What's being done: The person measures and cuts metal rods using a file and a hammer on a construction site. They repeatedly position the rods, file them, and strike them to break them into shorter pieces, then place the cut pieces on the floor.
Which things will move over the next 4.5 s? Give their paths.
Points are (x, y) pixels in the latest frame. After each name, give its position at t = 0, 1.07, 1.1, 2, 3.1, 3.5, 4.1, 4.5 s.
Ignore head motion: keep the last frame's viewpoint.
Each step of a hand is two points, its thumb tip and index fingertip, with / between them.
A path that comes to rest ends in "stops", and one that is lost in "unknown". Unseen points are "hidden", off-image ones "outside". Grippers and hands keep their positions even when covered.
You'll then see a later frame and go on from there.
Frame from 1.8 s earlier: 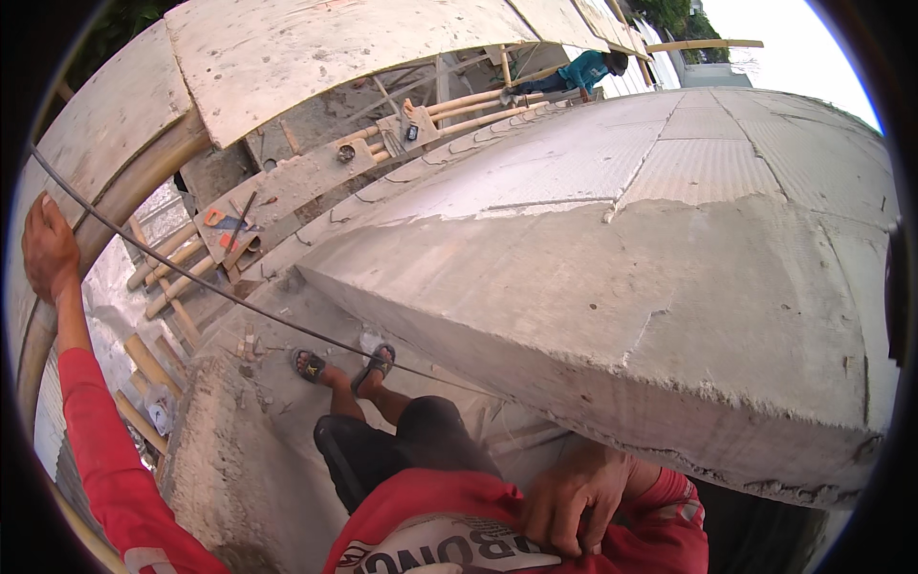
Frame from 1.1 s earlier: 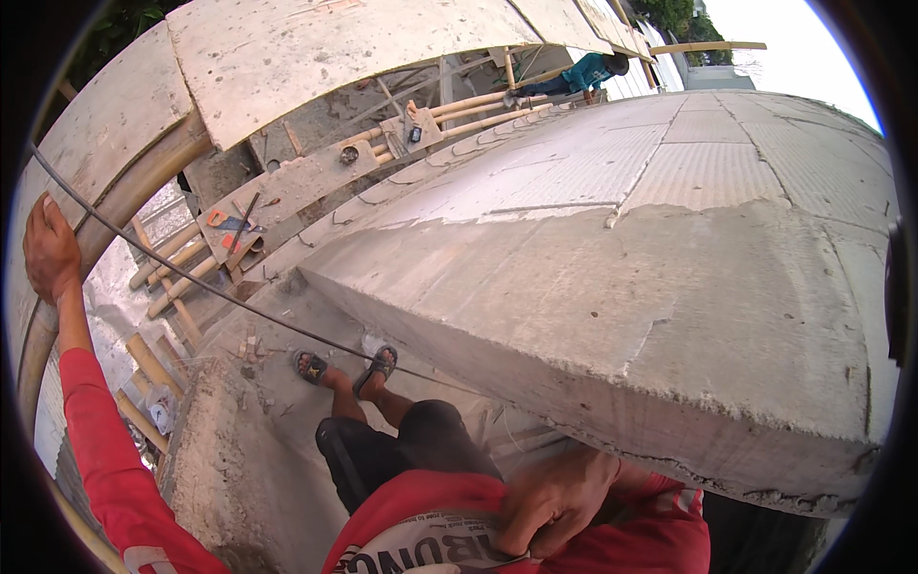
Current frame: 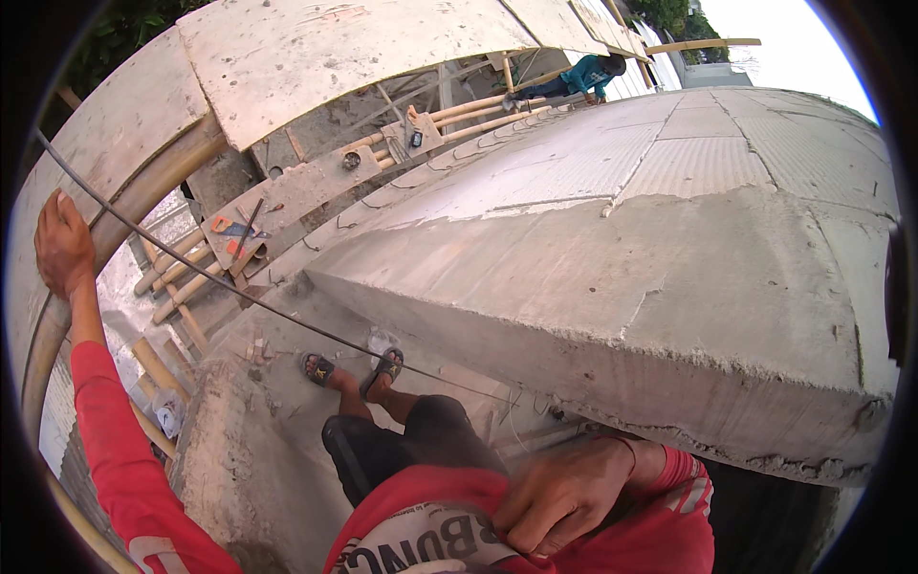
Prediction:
right hand: (541, 560)/(554, 531) (575, 541)/(583, 511) (575, 537)/(583, 508) outside outside outside outside outside

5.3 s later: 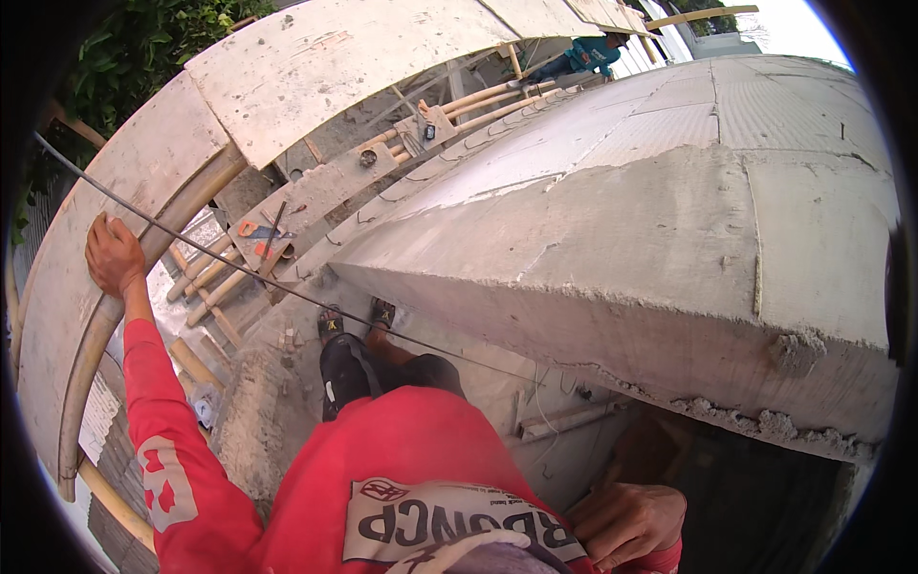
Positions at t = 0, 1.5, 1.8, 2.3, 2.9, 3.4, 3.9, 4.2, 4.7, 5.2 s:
long thin metal rod: (280, 286) (304, 280) (292, 288) (412, 413) (513, 396) (384, 411) (326, 465) (257, 480) (237, 452) (245, 451)
left hand: (110, 216)/(102, 211) (346, 346)/(379, 352) (317, 368)/(360, 377) (197, 439)/(243, 448) (204, 441)/(175, 415) (250, 490)/(282, 492) (132, 506)/(161, 510) (53, 422)/(72, 445) (46, 376)/(61, 400) (50, 378)/(64, 400)
right hand: (592, 561)/(595, 558) (466, 384)/(463, 363) (476, 391)/(479, 385) (533, 412)/(537, 412) (603, 407)/(607, 411) (580, 376)/(584, 386) (514, 373)/(529, 392) (489, 367)/(505, 387) stops

